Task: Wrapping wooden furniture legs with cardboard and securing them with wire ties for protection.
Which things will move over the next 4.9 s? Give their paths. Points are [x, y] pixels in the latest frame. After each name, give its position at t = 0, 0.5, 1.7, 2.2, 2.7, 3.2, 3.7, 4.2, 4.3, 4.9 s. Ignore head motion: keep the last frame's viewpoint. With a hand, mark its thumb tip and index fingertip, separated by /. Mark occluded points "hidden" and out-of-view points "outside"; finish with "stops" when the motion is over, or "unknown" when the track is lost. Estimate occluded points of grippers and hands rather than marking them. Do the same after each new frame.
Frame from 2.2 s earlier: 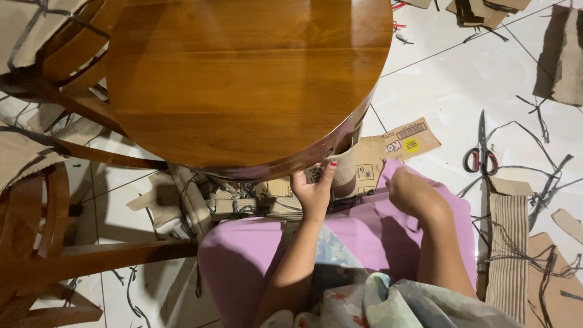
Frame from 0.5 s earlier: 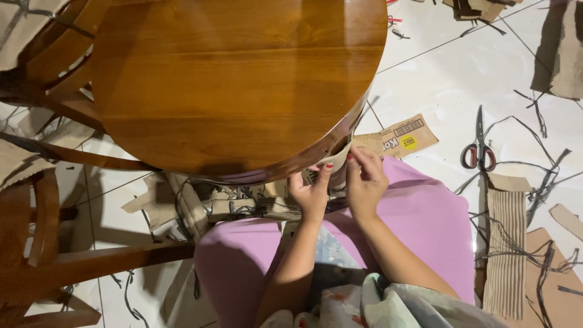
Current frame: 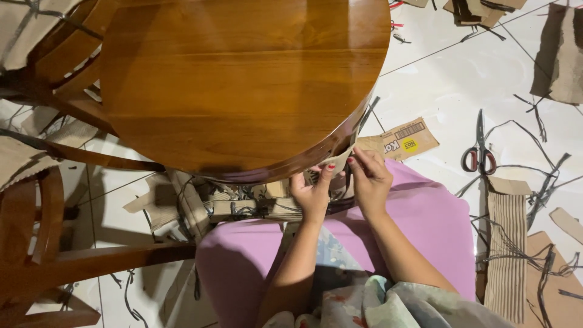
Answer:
black plastic tie strip: [352, 157] [349, 165] [348, 166] [335, 172] [323, 177] [317, 174] [319, 176] [332, 172] [335, 172] [353, 166]
left hand: [335, 163]/[319, 162] [337, 163]/[321, 163] [333, 164]/[314, 155] [330, 161]/[304, 150] [330, 165]/[313, 150] [308, 169]/[306, 159] [301, 192]/[312, 192] [349, 181]/[360, 176] [354, 179]/[365, 176] [348, 175]/[355, 170]
right hand: [351, 159]/[358, 146] [351, 157]/[357, 146] [354, 149]/[362, 135] [332, 166]/[349, 137] [321, 169]/[335, 148] [317, 167]/[332, 144] [320, 162]/[343, 130] [359, 167]/[365, 144] [356, 174]/[356, 150] [358, 162]/[355, 150]

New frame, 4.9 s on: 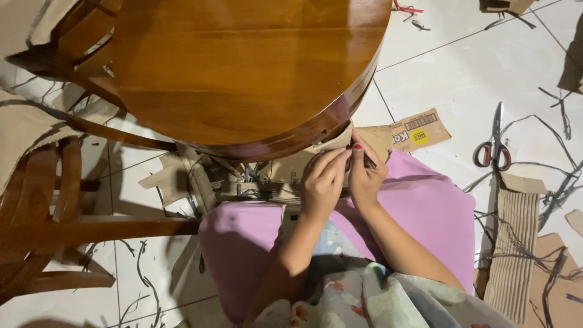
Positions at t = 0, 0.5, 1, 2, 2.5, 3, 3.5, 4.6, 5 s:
black plastic tie strip: [350, 148] [359, 156] [349, 154] [356, 154] [348, 157] [340, 152] [340, 158] [338, 150] [343, 152]
left hand: [344, 156]/[350, 151] [340, 151]/[348, 148] [338, 153]/[349, 154] [342, 150]/[347, 145] [341, 155]/[345, 153] [340, 160]/[334, 154] [340, 160]/[324, 151] [296, 165]/[300, 171] [298, 174]/[322, 159]
right hand: [357, 144]/[355, 132] [351, 164]/[356, 146] [347, 152]/[346, 149] [357, 151]/[355, 151] [351, 150]/[345, 153] [351, 153]/[342, 155] [347, 161]/[345, 167] [359, 127]/[356, 133] [356, 128]/[354, 131]

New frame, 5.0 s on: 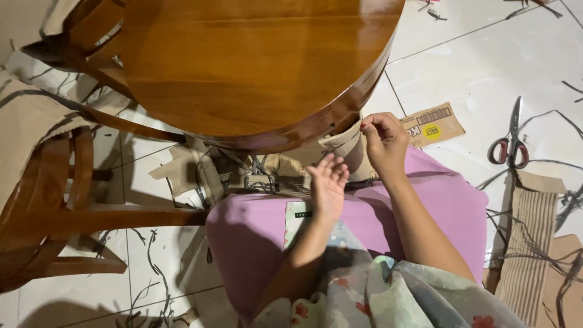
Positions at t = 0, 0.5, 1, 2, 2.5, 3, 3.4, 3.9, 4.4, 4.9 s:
left hand: [305, 167]/[330, 153] [337, 150]/[332, 146] [341, 154]/[340, 162] [344, 146]/[357, 144] [341, 144]/[347, 144] [348, 154]/[355, 138] [344, 154]/[340, 141] [346, 152]/[331, 144] [336, 153]/[311, 134] [328, 179]/[316, 160]
right hand: [365, 121]/[363, 124] [368, 123]/[366, 127] [369, 133]/[368, 137] [354, 145]/[358, 136] [351, 151]/[353, 149] [354, 145]/[352, 148] [355, 147]/[351, 148] [350, 149]/[350, 147] [353, 144]/[352, 142] [361, 166]/[365, 174]

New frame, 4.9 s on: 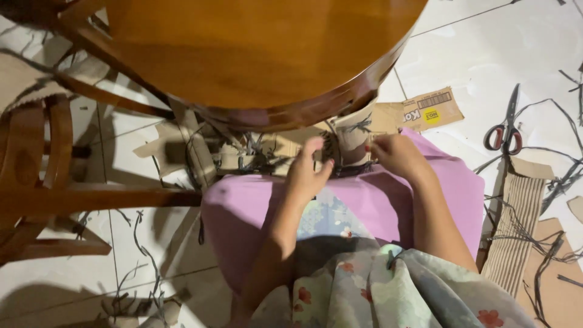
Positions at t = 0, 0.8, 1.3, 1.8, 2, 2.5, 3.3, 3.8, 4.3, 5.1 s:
black plastic tie strip: hidden [315, 171] [310, 168] [329, 179] [331, 173] [333, 171] [344, 150] [302, 170] [244, 177] [228, 191]
left hand: [333, 161]/[321, 141] [331, 201]/[329, 209] [338, 202]/[333, 206] [340, 208]/[337, 190] [334, 186]/[328, 161] [322, 157]/[327, 153] [308, 150]/[318, 146] [260, 157]/[276, 151] [186, 177]/[202, 167] [184, 171]/[202, 163]
right hand: [368, 148]/[370, 157] [320, 181]/[329, 169] [318, 178]/[323, 168] [321, 164]/[321, 168] [331, 163]/[334, 169] [327, 167]/[326, 164] [368, 152]/[366, 146] [328, 172]/[323, 167] [280, 173]/[278, 172] [253, 178]/[257, 182]

